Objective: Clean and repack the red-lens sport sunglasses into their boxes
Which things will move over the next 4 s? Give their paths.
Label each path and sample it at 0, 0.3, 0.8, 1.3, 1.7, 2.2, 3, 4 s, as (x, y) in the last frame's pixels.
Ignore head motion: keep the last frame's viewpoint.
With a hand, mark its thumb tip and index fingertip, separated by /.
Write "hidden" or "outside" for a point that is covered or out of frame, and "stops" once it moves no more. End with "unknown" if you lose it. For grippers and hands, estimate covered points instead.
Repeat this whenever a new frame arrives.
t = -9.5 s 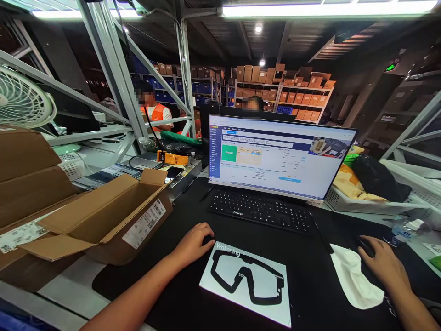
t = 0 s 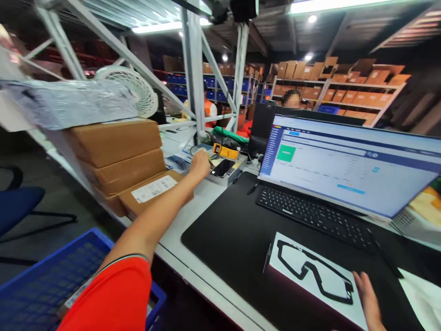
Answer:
white sunglasses box: hidden (310, 267) (302, 251) (310, 260) (305, 246) stops
yellow sticker sheet: (202, 153) (212, 152) (264, 216) (247, 220) (287, 312) (251, 305) (244, 288) (243, 289)
left hand: (212, 159)/(209, 153) (212, 172)/(204, 150) (251, 234)/(246, 210) (243, 247)/(239, 232) (233, 267)/(248, 253) (249, 283)/(252, 263) (232, 287)/(235, 268) (244, 297)/(244, 293)

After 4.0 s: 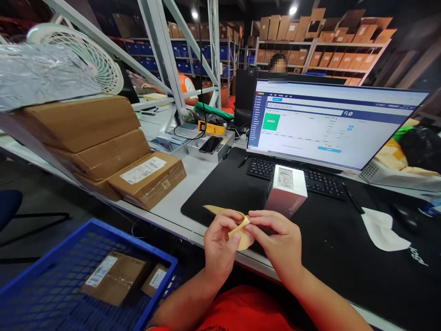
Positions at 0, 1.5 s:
yellow sticker sheet: (236, 230) (243, 213)
left hand: (236, 234)/(236, 233) (228, 211)/(226, 211)
right hand: (248, 225)/(248, 222) (296, 177)/(297, 181)

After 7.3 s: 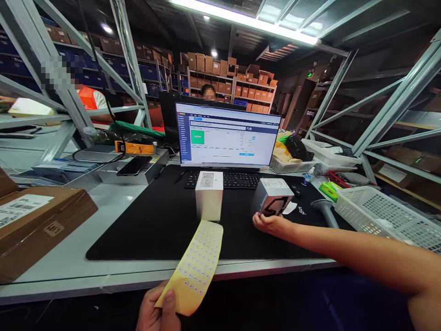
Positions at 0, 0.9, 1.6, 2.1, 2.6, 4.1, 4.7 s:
yellow sticker sheet: (195, 268) (245, 247) (259, 244) (261, 235) (256, 237) (253, 237) (250, 242)
left hand: (170, 289)/(166, 292) (236, 247)/(232, 255) (252, 254)/(249, 262) (253, 247)/(249, 257) (248, 243)/(247, 250) (245, 242)/(246, 249) (240, 239)/(242, 237)

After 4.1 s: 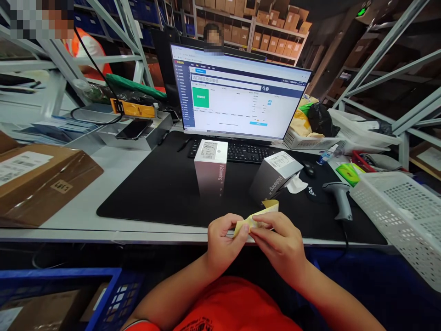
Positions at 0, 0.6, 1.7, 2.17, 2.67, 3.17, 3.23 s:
yellow sticker sheet: (255, 219) (251, 222) (247, 224) (247, 224) (246, 226) (182, 223) (167, 219)
left hand: (245, 223)/(245, 229) (241, 218)/(242, 215) (225, 211)/(226, 211) (226, 211)/(227, 212) (226, 212)/(227, 211) (151, 212)/(150, 212) (133, 207)/(135, 209)
right hand: (257, 230)/(251, 230) (258, 234)/(252, 236) (285, 166)/(287, 166) (285, 166)/(289, 167) (291, 162)/(294, 159) (257, 204)/(286, 184) (257, 202)/(285, 183)

